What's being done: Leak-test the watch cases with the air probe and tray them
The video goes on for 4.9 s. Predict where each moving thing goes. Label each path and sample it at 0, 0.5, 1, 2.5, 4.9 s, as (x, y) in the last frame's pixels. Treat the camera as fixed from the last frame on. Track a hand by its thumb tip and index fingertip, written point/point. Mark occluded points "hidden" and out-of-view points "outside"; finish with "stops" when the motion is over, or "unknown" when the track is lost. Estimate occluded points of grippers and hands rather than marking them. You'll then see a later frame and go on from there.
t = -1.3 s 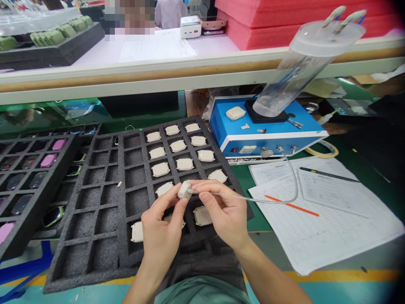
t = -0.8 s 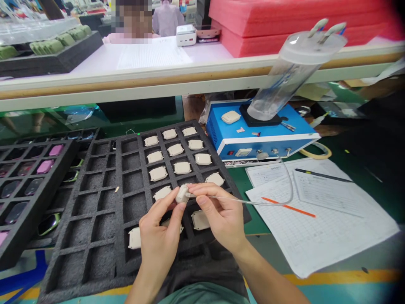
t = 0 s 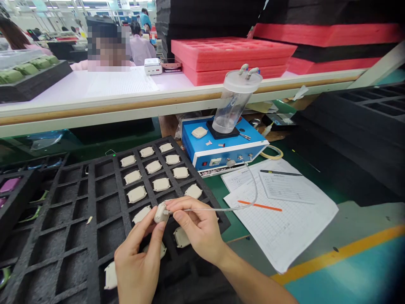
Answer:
air probe with clear hose: (173, 211) (172, 212) (171, 215) (173, 212) (189, 192)
cream watch case: (161, 213) (162, 213) (164, 215) (163, 214) (113, 238)
left hand: (164, 223)/(157, 208) (164, 223)/(158, 209) (163, 225)/(159, 210) (164, 223)/(157, 208) (96, 161)/(98, 162)
right hand: (174, 211)/(168, 214) (175, 212)/(168, 215) (175, 214)/(169, 216) (175, 211)/(168, 213) (179, 199)/(177, 200)

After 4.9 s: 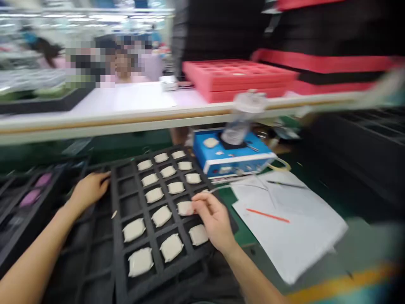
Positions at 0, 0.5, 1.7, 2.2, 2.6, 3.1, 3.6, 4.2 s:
air probe with clear hose: (199, 197) (184, 213) (186, 217) (186, 218) (186, 217) (186, 216) (188, 213) (188, 213)
left hand: (117, 165)/(116, 166) (116, 174)/(110, 172) (178, 226)/(176, 217) (178, 226)/(176, 215) (178, 225)/(175, 215) (177, 225)/(174, 214) stops
right hand: (191, 202)/(188, 204) (189, 209)/(185, 209) (190, 219)/(185, 217) (189, 219)/(184, 217) (189, 219)/(183, 218) (188, 218)/(183, 217) (189, 215)/(182, 215) (188, 215)/(182, 214)

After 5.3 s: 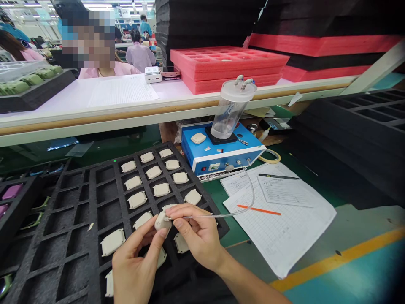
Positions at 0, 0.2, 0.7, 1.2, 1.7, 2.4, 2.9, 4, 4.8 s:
air probe with clear hose: (175, 219) (174, 220) (172, 223) (172, 222) (170, 225) (172, 220) (175, 217) (183, 219) (200, 199)
black foam tray of cream watch cases: (154, 206) (154, 206) (154, 206) (154, 206) (154, 206) (154, 206) (154, 206) (154, 206) (157, 218)
cream watch case: (163, 222) (162, 223) (161, 226) (160, 225) (159, 228) (161, 225) (162, 222) (149, 226) (24, 263)
left hand: (164, 229)/(159, 218) (165, 230)/(160, 218) (164, 233)/(162, 220) (164, 231)/(160, 219) (164, 233)/(161, 220) (165, 231)/(159, 218) (167, 228)/(158, 216) (140, 230)/(144, 215) (100, 232)/(101, 213)
right hand: (174, 219)/(167, 220) (175, 221)/(168, 222) (176, 223)/(169, 226) (174, 221)/(167, 223) (173, 222)/(166, 224) (173, 220)/(166, 222) (173, 218)/(166, 219) (181, 218)/(174, 220) (199, 202)/(201, 199)

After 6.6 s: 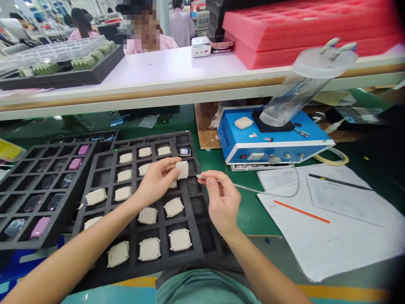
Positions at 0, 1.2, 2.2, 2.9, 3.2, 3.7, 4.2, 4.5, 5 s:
air probe with clear hose: (202, 177) (194, 178) stops
cream watch case: (182, 170) (184, 177) stops
left hand: (183, 167)/(183, 159) (186, 184)/(189, 175) (185, 181)/(186, 172) (186, 181)/(186, 172) (185, 184)/(188, 175) (185, 184)/(189, 175) (185, 181)/(185, 172) stops
right hand: (209, 177)/(202, 178) (198, 180)/(192, 178) (197, 177)/(191, 175) (198, 176)/(191, 175) (197, 181)/(190, 180) (197, 181)/(191, 180) (197, 177)/(191, 176) stops

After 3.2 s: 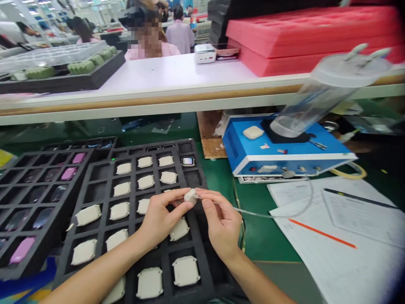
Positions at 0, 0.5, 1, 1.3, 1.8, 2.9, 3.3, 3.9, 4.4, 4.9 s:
air probe with clear hose: (201, 197) (201, 197) (203, 194) (203, 193) (203, 194) (203, 193) (203, 194) (204, 203) (203, 205) (210, 203)
cream watch case: (190, 197) (191, 197) (193, 193) (193, 193) (192, 194) (193, 194) (192, 194) (91, 203) (96, 198) (96, 198)
left hand: (192, 202)/(194, 191) (192, 203)/(195, 191) (192, 200)/(190, 187) (193, 199)/(191, 187) (191, 200)/(191, 188) (191, 199)/(191, 186) (192, 199)/(192, 188) (99, 191)/(106, 189) (92, 226)/(99, 214) (186, 169)/(189, 164)
right hand: (206, 200)/(198, 199) (205, 200)/(198, 199) (206, 195)/(198, 194) (206, 195)/(198, 193) (205, 197)/(199, 195) (206, 195)/(199, 194) (208, 195)/(200, 194) (209, 205)/(203, 204) (210, 204)/(204, 204) (222, 199)/(214, 197)

